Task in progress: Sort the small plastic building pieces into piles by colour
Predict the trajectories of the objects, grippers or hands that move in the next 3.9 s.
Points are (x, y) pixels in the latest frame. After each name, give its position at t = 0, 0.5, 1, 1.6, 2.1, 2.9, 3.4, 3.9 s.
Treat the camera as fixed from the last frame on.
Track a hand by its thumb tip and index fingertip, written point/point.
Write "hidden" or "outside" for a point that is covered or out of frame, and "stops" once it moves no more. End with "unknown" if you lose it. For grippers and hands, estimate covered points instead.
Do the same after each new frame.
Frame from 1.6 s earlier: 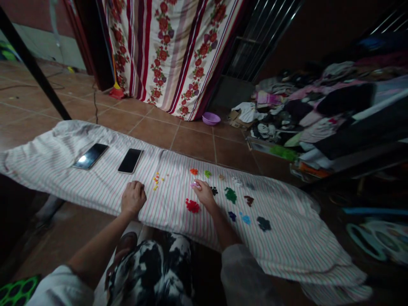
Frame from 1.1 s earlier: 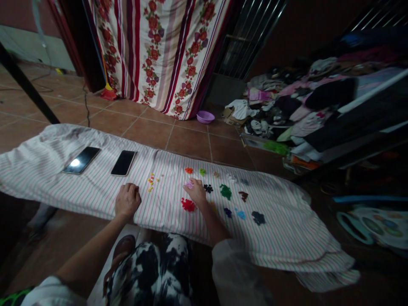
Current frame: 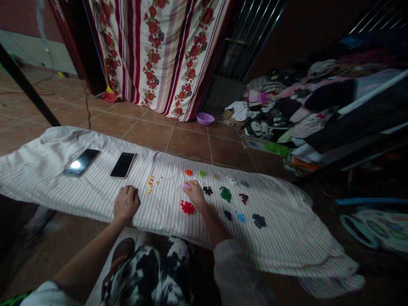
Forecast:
small tan building piece: (162, 178) (162, 178) (162, 178) (162, 178) hidden hidden (162, 176) (176, 177)
right hand: (184, 189)/(183, 184) (183, 187)/(183, 182) (192, 183)/(188, 180) (165, 183)/(160, 179) (161, 179)/(160, 177) (165, 179)/(162, 177) (165, 181)/(162, 177) (181, 181)/(177, 179)

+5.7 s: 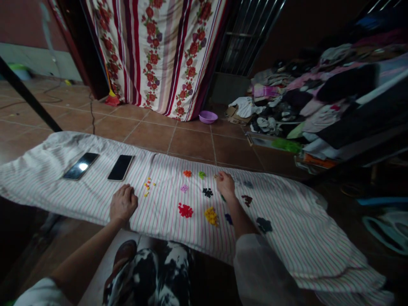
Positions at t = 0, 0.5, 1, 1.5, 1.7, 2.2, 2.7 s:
small yellow building piece: (154, 184) (154, 184) (155, 183) (154, 185) (155, 184) (156, 187) (192, 201)
left hand: (133, 195)/(133, 189) (130, 194)/(131, 189) (129, 194)/(130, 189) (130, 195)/(130, 190) (130, 196)/(131, 190) (129, 199)/(130, 192) (130, 229)/(126, 212)
right hand: (220, 178)/(216, 173) (166, 182)/(162, 180) (152, 185)/(152, 184) (153, 185)/(154, 186) (155, 186)/(155, 186) (158, 191)/(153, 189) (193, 210)/(188, 204)

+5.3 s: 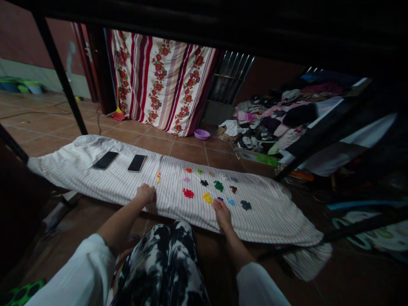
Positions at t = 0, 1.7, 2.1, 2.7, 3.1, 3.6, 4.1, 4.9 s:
right hand: (214, 204)/(213, 200) (210, 204)/(210, 202) (209, 203)/(211, 198) (207, 200)/(210, 198) (208, 200)/(210, 196) (210, 199)/(211, 197) (205, 197)/(210, 196) (202, 194)/(206, 193)

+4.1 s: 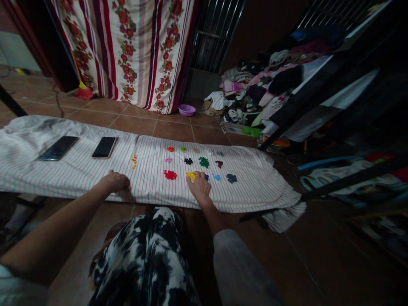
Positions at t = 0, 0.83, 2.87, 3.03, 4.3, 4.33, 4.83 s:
right hand: (189, 176)/(194, 174) (184, 173)/(190, 172) (183, 172)/(182, 169) (182, 174)/(180, 172) (193, 181)/(193, 172) (193, 181)/(193, 172) (197, 178)/(196, 171)

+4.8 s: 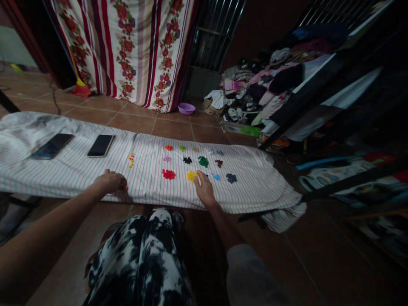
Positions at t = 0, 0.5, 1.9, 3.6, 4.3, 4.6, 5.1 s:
right hand: (196, 178)/(196, 171) (208, 177)/(204, 172) (208, 177)/(205, 174) (210, 177)/(206, 173) (211, 177)/(206, 171) (210, 178)/(207, 169) (189, 172)/(189, 167)

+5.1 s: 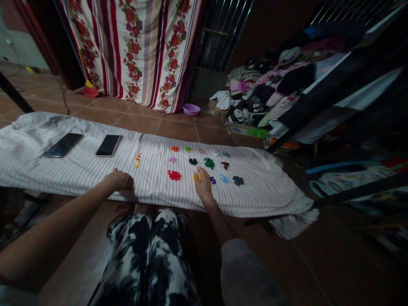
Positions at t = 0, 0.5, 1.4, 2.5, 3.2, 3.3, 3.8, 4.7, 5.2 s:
small yellow building piece: hidden hidden hidden (137, 163) (180, 165) (184, 165) (200, 177) hidden hidden
right hand: (196, 173)/(195, 168) (191, 175)/(188, 174) (195, 172)/(193, 165) (138, 163)/(136, 163) (181, 168)/(180, 167) (185, 169)/(183, 168) (199, 178)/(196, 176) (200, 180)/(200, 173) (176, 170)/(173, 165)

